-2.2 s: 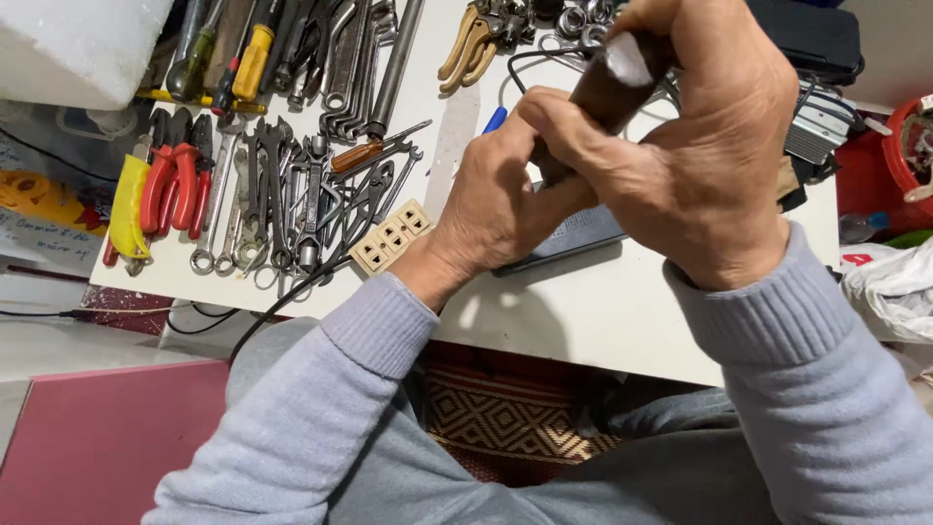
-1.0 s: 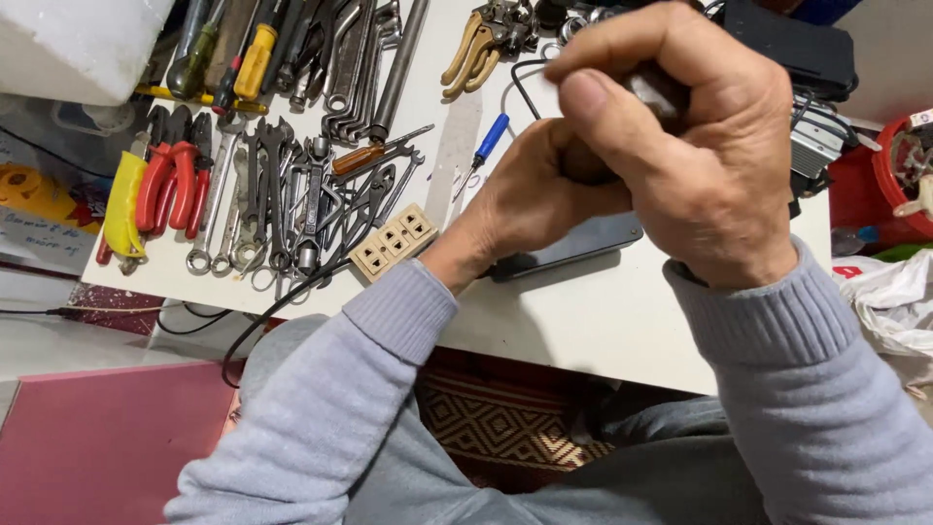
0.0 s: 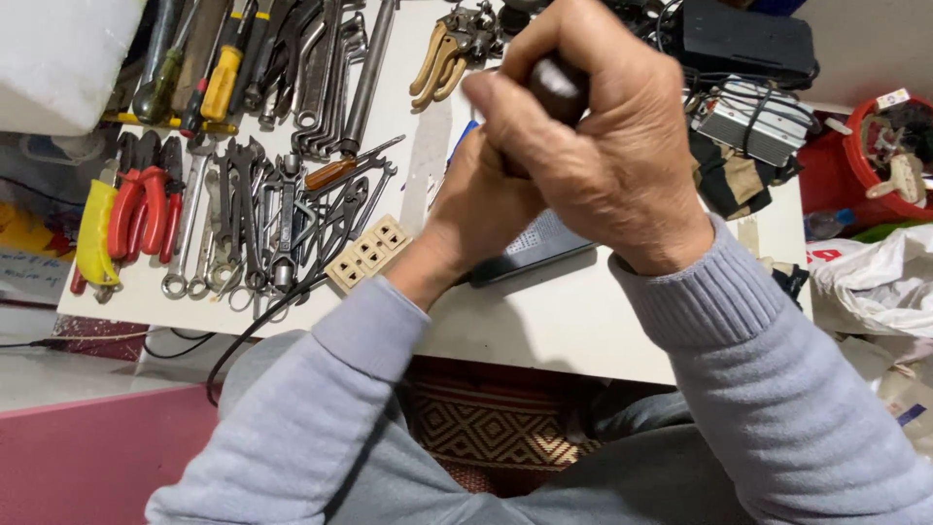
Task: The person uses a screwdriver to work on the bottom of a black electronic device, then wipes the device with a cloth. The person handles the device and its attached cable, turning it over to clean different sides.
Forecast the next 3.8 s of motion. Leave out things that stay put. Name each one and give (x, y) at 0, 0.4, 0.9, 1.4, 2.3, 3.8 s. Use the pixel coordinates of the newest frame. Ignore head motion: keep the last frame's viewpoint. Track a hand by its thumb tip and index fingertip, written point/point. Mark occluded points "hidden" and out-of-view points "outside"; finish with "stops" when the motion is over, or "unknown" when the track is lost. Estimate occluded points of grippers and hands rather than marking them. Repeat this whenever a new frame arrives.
large screwdriver with brown wooden handle: (536, 128) (547, 142) (549, 149) (535, 141) (537, 163) (536, 165)
left hand: (575, 178)/(576, 164) (581, 202)/(573, 174) (575, 182)/(561, 167) (583, 196)/(583, 148) (577, 195)/(551, 192) (588, 181)/(545, 185)
right hand: (472, 95)/(512, 94) (477, 89)/(521, 105) (484, 66)/(535, 91) (470, 96)/(533, 87) (494, 108)/(532, 67) (504, 78)/(562, 77)

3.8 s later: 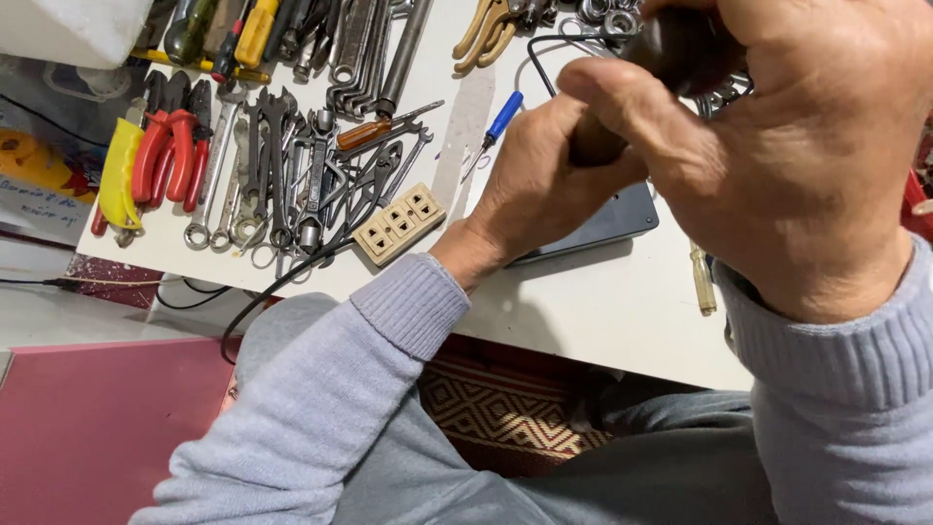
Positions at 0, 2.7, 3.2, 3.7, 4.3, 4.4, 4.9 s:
large screwdriver with brown wooden handle: (605, 134) hidden hidden (564, 141) (580, 149) (577, 148) (565, 159)

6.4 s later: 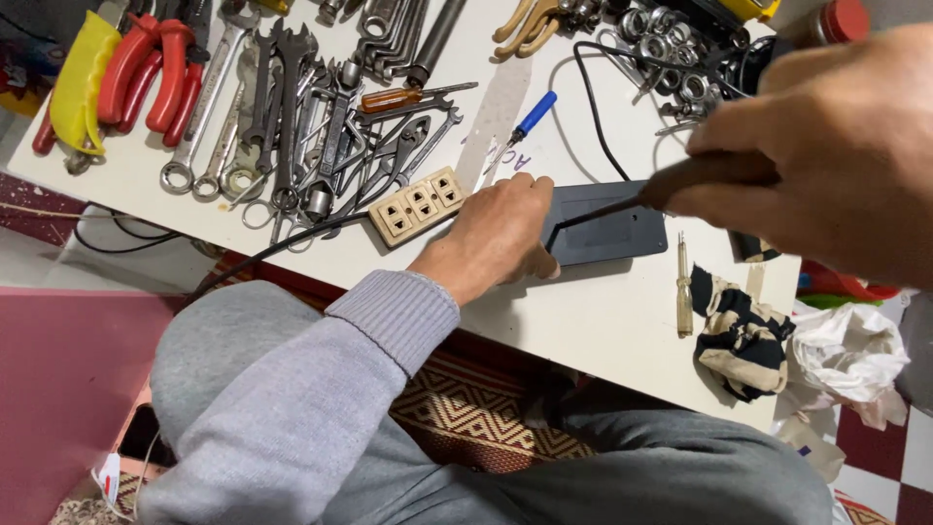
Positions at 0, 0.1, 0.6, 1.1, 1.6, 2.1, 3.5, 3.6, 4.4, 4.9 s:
large screwdriver with brown wooden handle: (668, 187) (670, 183) (708, 196) (873, 314) (722, 329) (689, 314) (809, 385) stops
black battery charger with cable: (583, 225) (586, 228) (594, 230) (594, 232) (621, 244) (676, 254) (682, 290) (676, 284) (672, 273) (653, 309)
black and beige cloth: (742, 335) (742, 335) (742, 335) (742, 335) (742, 335) (742, 335) (742, 335) (742, 335) (776, 335) (676, 222)
left hand: (555, 279)/(537, 218) (553, 280)/(537, 216) (557, 281)/(539, 217) (568, 291)/(559, 196) (602, 303)/(563, 207) (666, 287)/(611, 273) (713, 270)/(674, 282) (690, 256)/(667, 278) (642, 228)/(672, 259) (661, 246)/(680, 276)
right hand: (666, 206)/(686, 170) (662, 191)/(694, 159) (695, 192)/(768, 190) (896, 354)/outside (714, 353)/(743, 344) (664, 337)/(709, 318) (629, 333)/(716, 291) (627, 344)/(716, 292) (810, 372)/(821, 346) (694, 304)/(715, 269)

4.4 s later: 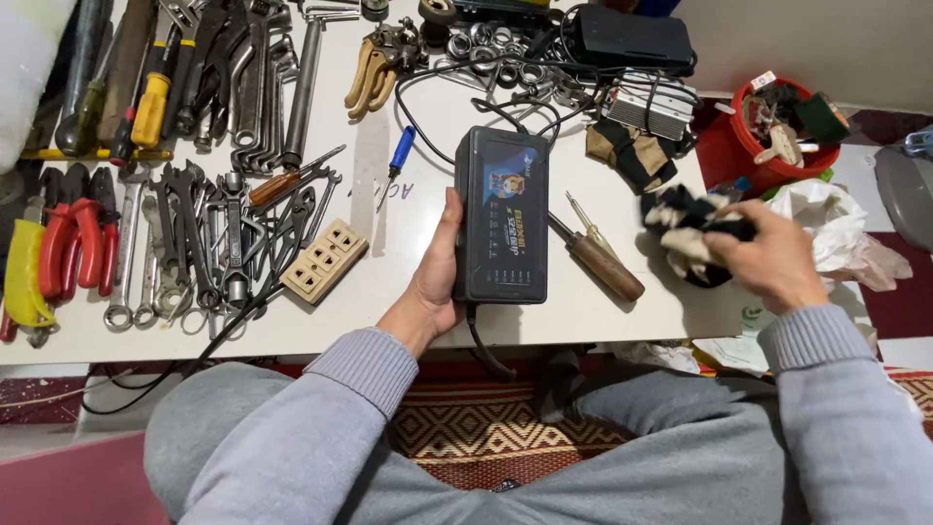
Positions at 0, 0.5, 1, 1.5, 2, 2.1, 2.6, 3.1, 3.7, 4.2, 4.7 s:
black battery charger with cable: (503, 216) (513, 252) (503, 229) (504, 200) (503, 211) (504, 213) (511, 204) (523, 232) (519, 206) (489, 179) (519, 205)
black and beige cloth: (697, 236) (528, 176) (488, 201) (512, 207) (504, 181) (510, 184) (566, 158) (540, 173) (569, 165) (544, 201) (596, 141)
left hand: (448, 191)/(517, 206) (487, 198)/(535, 217) (486, 200)/(533, 220) (461, 173)/(518, 181) (474, 186)/(528, 198) (484, 196)/(531, 215) (480, 170)/(522, 209) (483, 195)/(506, 198) (491, 164)/(533, 193) (494, 151)/(489, 177) (524, 179)/(517, 197)
right hand: (708, 252)/(712, 226) (532, 233)/(523, 197) (498, 241)/(500, 188) (522, 258)/(551, 209) (488, 246)/(513, 194) (491, 243)/(525, 184) (554, 156)/(572, 139) (505, 195)/(565, 147) (549, 186)/(572, 149) (509, 244)/(540, 201) (579, 148)/(588, 146)

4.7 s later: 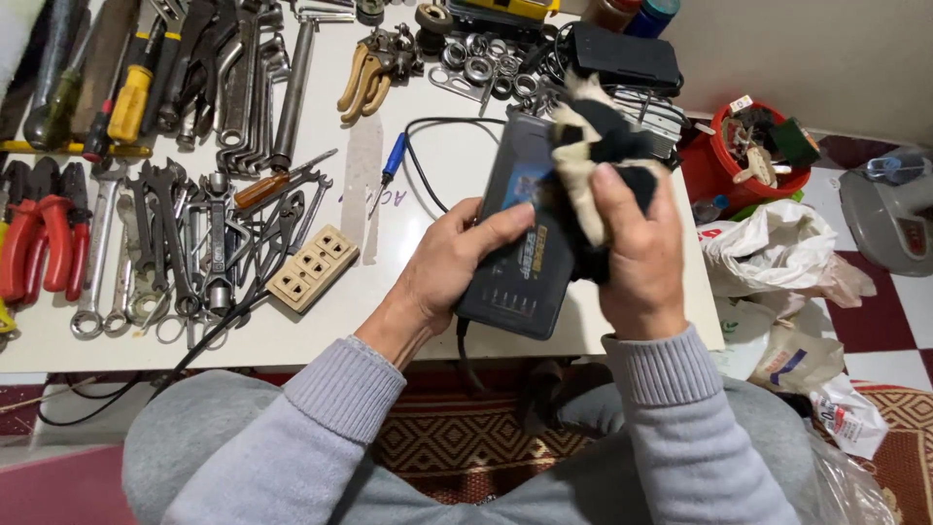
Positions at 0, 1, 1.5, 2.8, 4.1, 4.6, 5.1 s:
black battery charger with cable: (526, 226) (485, 126) (518, 127) (516, 154) (525, 164) (527, 164) (519, 162)
black and beige cloth: (601, 163) (553, 244) (576, 266) (597, 272) (609, 238) (632, 252) (604, 252)
left hand: (535, 201)/(522, 216) (447, 95)/(486, 92) (481, 91)/(519, 87) (493, 125)/(518, 130) (512, 136)/(526, 130) (508, 134)/(520, 126) (501, 135)/(500, 135)
right hand: (589, 172)/(596, 169) (566, 281)/(571, 239) (611, 260)/(581, 218) (579, 262)/(627, 237) (584, 246)/(616, 229) (618, 240)/(654, 233) (561, 264)/(588, 255)

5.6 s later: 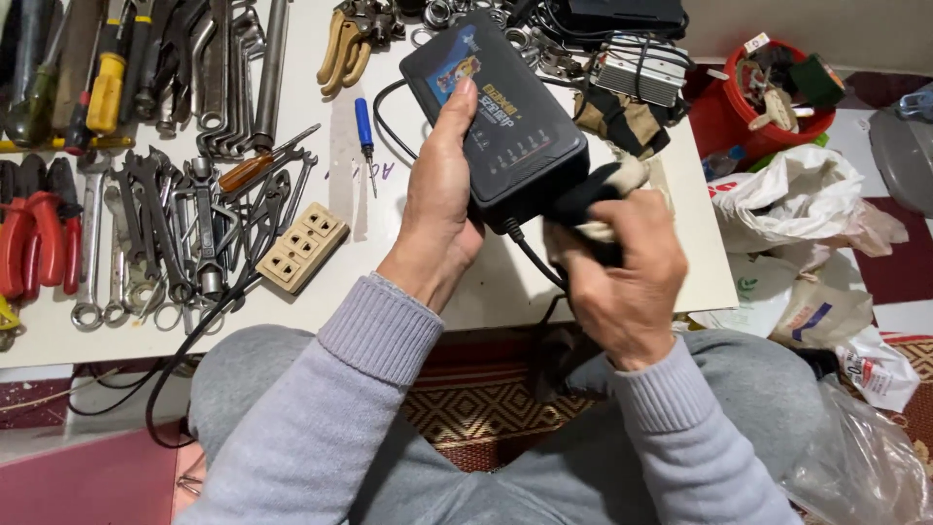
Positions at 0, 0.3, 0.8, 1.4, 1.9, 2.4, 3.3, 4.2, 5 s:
black battery charger with cable: (494, 117) (501, 115) (493, 113) (500, 132) (499, 165) (520, 185) (506, 164) (436, 139) (438, 115)
black and beige cloth: (598, 204) (543, 214) (656, 228) (608, 216) (587, 121) (620, 154) (621, 137) (595, 145) (591, 212)
left hand: (469, 78)/(500, 77) (479, 82)/(501, 112) (456, 82)/(490, 80) (458, 107)/(500, 113) (467, 143)/(507, 150) (497, 158)/(530, 181) (526, 177)/(485, 103) (440, 99)/(423, 103) (421, 65)/(397, 65)
right hand: (555, 229)/(578, 223) (513, 264)/(529, 248) (688, 206)/(692, 198) (600, 204)/(612, 171) (565, 110)/(574, 108) (624, 96)/(616, 94) (623, 61)/(626, 94) (604, 133)/(600, 130) (598, 240)/(604, 194)

